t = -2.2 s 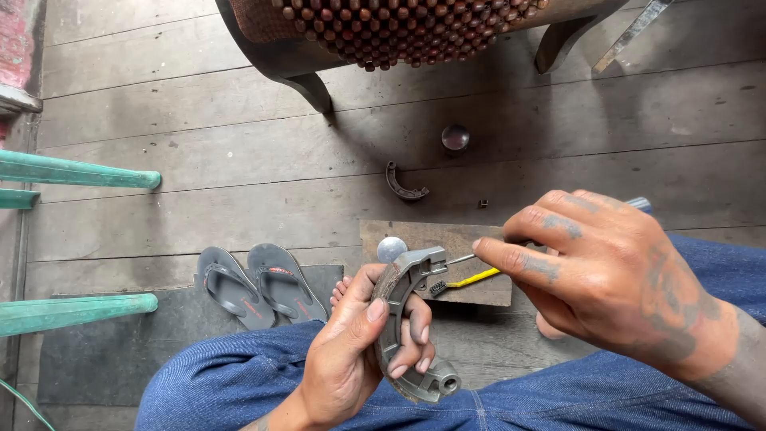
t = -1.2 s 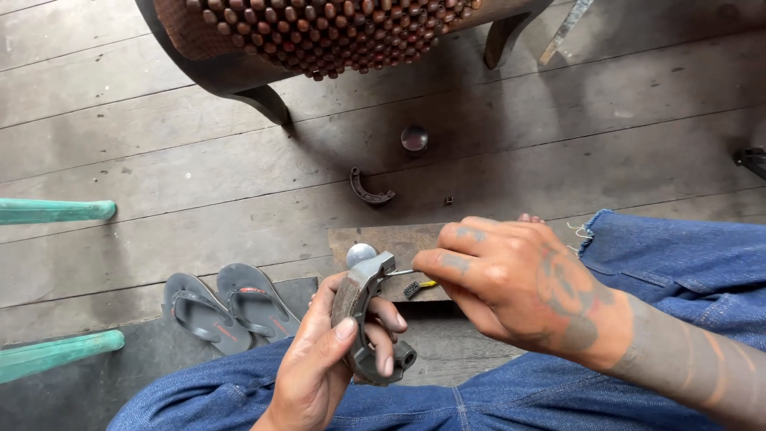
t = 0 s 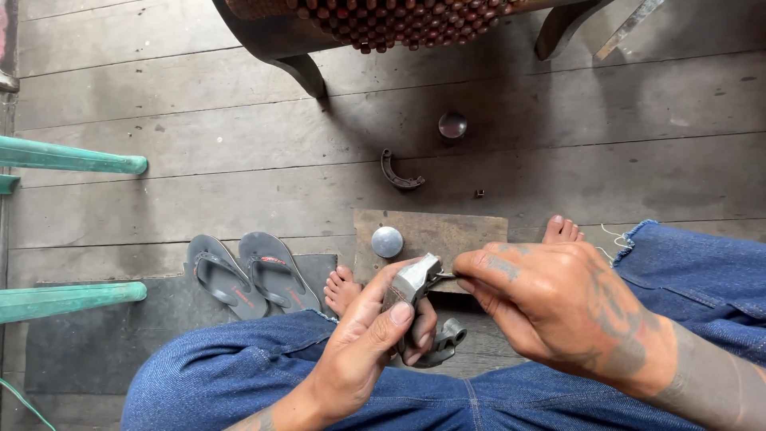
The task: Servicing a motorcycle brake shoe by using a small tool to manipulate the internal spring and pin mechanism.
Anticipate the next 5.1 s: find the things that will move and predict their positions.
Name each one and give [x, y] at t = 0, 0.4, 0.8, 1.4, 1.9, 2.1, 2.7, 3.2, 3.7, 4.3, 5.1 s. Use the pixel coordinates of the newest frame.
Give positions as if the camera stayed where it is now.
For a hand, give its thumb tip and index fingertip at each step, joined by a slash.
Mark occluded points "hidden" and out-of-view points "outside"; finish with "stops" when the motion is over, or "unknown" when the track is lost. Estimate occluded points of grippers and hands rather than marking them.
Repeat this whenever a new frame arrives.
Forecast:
curved grey metal brake shoe: [410, 305] [404, 324] [400, 328] [406, 327] [408, 325] [411, 318] [415, 313] [414, 307] [412, 307] [417, 310] [431, 345]
thin metal tool with shiny handle: [517, 271] [525, 269] [539, 269] [543, 269] [547, 267] [547, 269] [537, 288] [510, 292] [515, 289] [513, 296] [551, 264]
left hand: [405, 307]/[431, 261] [391, 290]/[427, 291] [391, 287]/[431, 289] [401, 293]/[436, 291] [407, 298]/[432, 301] [412, 303]/[435, 297] [414, 306]/[441, 288] [415, 303]/[439, 276] [419, 312]/[443, 280] [436, 331]/[433, 263] [445, 368]/[441, 322]
right hand: [482, 284]/[464, 270] [483, 281]/[471, 268] [489, 287]/[474, 267] [498, 299]/[458, 269] [508, 290]/[470, 268] [500, 301]/[462, 269] [484, 304]/[472, 291] [479, 293]/[479, 291] [484, 297]/[460, 281] [473, 300]/[461, 280] [500, 332]/[485, 323]

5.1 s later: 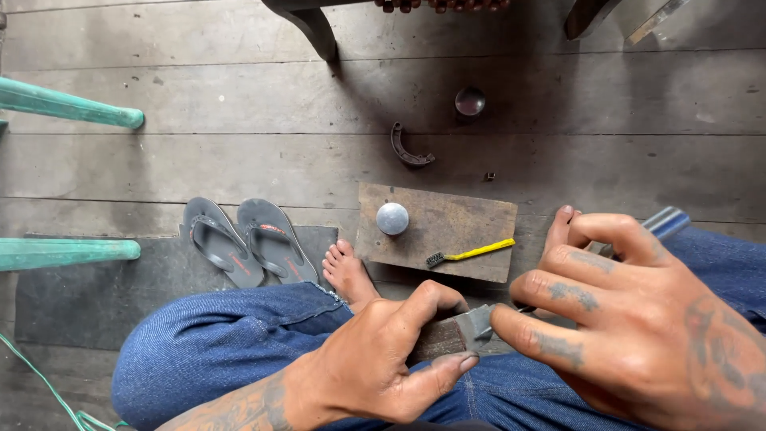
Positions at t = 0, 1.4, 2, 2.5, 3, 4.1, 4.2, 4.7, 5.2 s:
curved grey metal brake shoe: [445, 336] [450, 349] [450, 347] [450, 351] [452, 357] [449, 345] stops
thin metal tool with shiny handle: [589, 261] [599, 270] [596, 272] [596, 270] [602, 276] [632, 273] [610, 284] [617, 290] [616, 295]
left hand: [459, 362]/[457, 314] [459, 376]/[456, 339] [459, 374]/[456, 339] [457, 380]/[452, 345] [460, 386]/[449, 352] [453, 376]/[446, 340] [453, 375]/[442, 341] [458, 374]/[452, 337] [457, 369]/[458, 327]
right hand: [523, 329]/[509, 320] [543, 302]/[498, 291] [528, 321]/[492, 315] [530, 327]/[492, 311] [534, 275]/[523, 260] [528, 328]/[502, 317] [523, 340]/[501, 323] [520, 340]/[503, 327] [521, 332]/[498, 308]

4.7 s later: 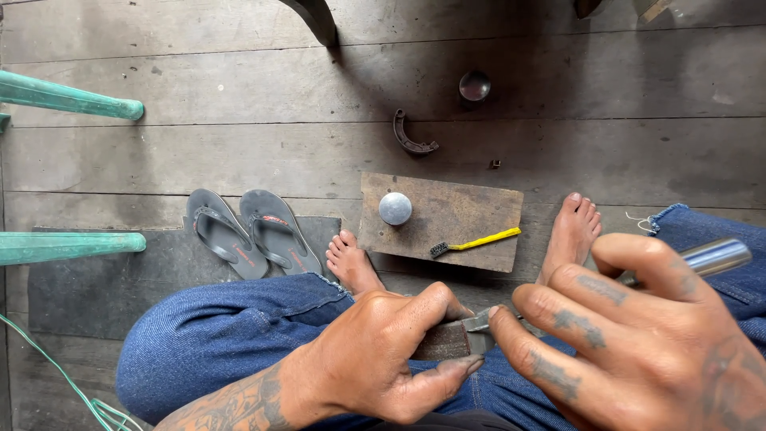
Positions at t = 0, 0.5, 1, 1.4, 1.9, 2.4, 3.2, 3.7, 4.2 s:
thin metal tool with shiny handle: [624, 283] [622, 289] [621, 283] [609, 283] [611, 284] [607, 280] [620, 282] [625, 280] [627, 274]
right hand: [522, 335]/[504, 321] [523, 326]/[498, 302] [523, 329]/[500, 303] [516, 334]/[492, 311] [519, 346]/[499, 328] [508, 334]/[504, 349] [516, 334]/[510, 343] [525, 320]/[498, 323] [520, 305]/[505, 324]

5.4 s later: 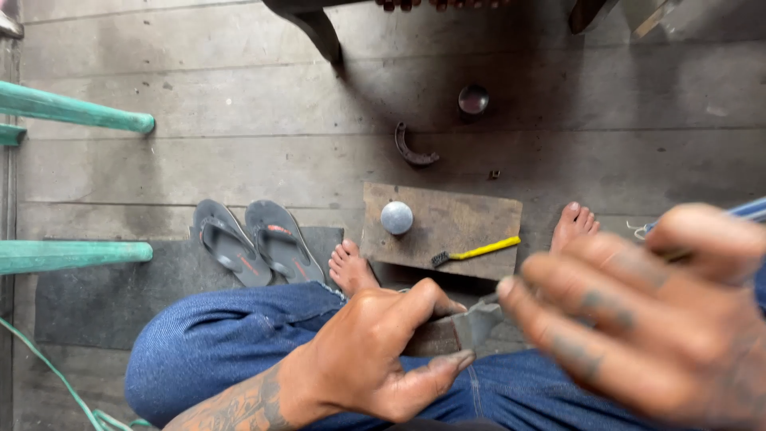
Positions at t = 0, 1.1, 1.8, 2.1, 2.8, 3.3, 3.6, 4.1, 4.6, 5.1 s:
curved grey metal brake shoe: [443, 334] [413, 264] [422, 271] [451, 258] [442, 307] [445, 321] [445, 320] [446, 322] [444, 326] [446, 329]
thin metal tool with shiny handle: [652, 251] [562, 228] [527, 290] [534, 280] [594, 297] [605, 274] [610, 277] [621, 277] [623, 281] [630, 284]
left hand: [453, 363]/[453, 323] [394, 234]/[434, 255] [374, 224]/[419, 220] [406, 258]/[431, 216] [453, 332]/[436, 293] [458, 345]/[442, 303] [460, 347]/[441, 305] [459, 347]/[441, 306] [462, 352]/[439, 312] [457, 353]/[440, 317]
right hand: [547, 283]/[508, 294] [527, 236]/[512, 220] [477, 313]/[462, 269] [482, 290]/[487, 279] [528, 317]/[512, 280] [528, 330]/[501, 308] [524, 340]/[499, 326] [528, 332]/[501, 318] [538, 329]/[491, 308] [529, 323]/[489, 316]

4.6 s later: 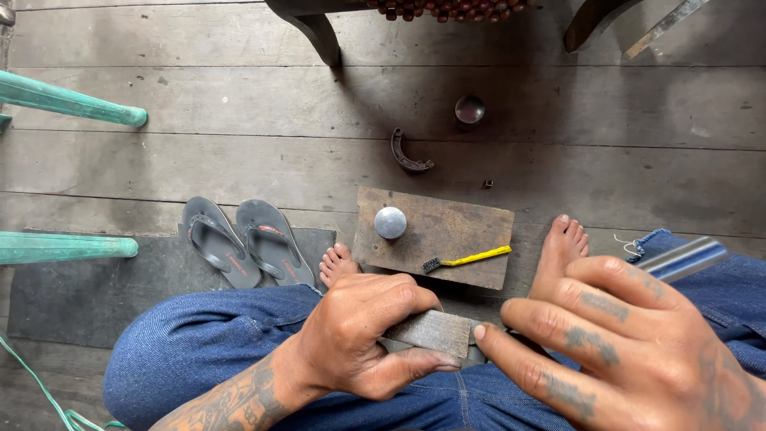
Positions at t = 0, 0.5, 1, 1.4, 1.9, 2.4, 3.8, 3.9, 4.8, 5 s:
thin metal tool with shiny handle: [610, 292] [617, 295] [621, 299] [618, 300] [618, 299] [614, 297] [616, 303] [621, 298] [622, 307] [626, 304]
left hand: [451, 359]/[430, 318] [446, 360]/[430, 323] [445, 364]/[431, 326] [444, 367]/[429, 325] [445, 365]/[432, 324] [434, 362]/[429, 322] [444, 363]/[426, 324] [443, 361]/[425, 322] [446, 372]/[429, 331] [445, 370]/[428, 330]
right hand: [527, 338]/[482, 315] [518, 332]/[480, 323] [532, 307]/[481, 309] [523, 305]/[476, 322] [518, 340]/[485, 337] [517, 365]/[488, 349] [532, 289]/[497, 289] [508, 350]/[491, 330] [512, 343]/[482, 341] [506, 362]/[486, 348]

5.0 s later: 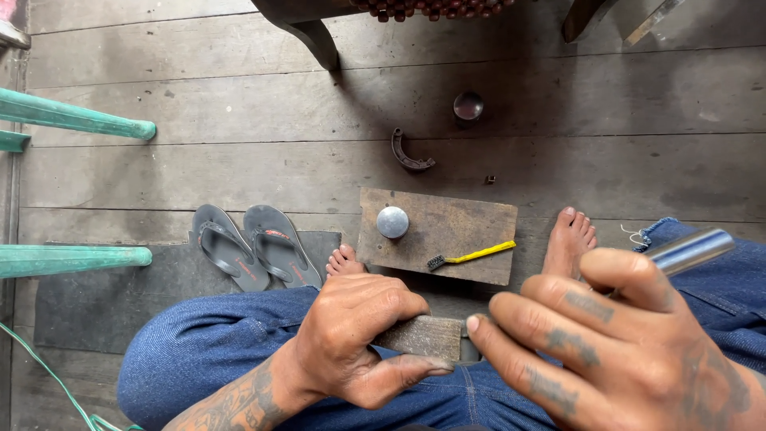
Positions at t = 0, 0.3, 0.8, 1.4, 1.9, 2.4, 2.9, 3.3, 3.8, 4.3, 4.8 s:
curved grey metal brake shoe: [429, 338] [431, 341] [430, 342] [429, 343] [432, 348] [432, 346] [432, 344] [433, 352] [432, 359] [430, 346] [431, 343]
thin metal tool with shiny handle: [615, 291] [609, 297] [609, 294] [629, 284] [629, 292] [635, 286] [638, 282] [642, 294] [639, 273] [616, 301] [621, 298]
left hand: [440, 364]/[421, 325] [441, 370]/[422, 328] [442, 371]/[422, 330] [438, 372]/[422, 329] [443, 376]/[423, 335] [438, 376]/[421, 335] [435, 378]/[421, 334] [441, 381]/[423, 339] [439, 385]/[420, 344] [439, 372]/[421, 335] [437, 369]/[424, 329]
right hand: [498, 353]/[478, 340] [517, 300]/[469, 317] [508, 333]/[468, 325] [515, 333]/[485, 334] [505, 348]/[481, 349] [513, 331]/[490, 336] [508, 331]/[484, 344] [503, 322]/[480, 322] [511, 337]/[490, 326] [513, 362]/[481, 344] [515, 365]/[489, 336]

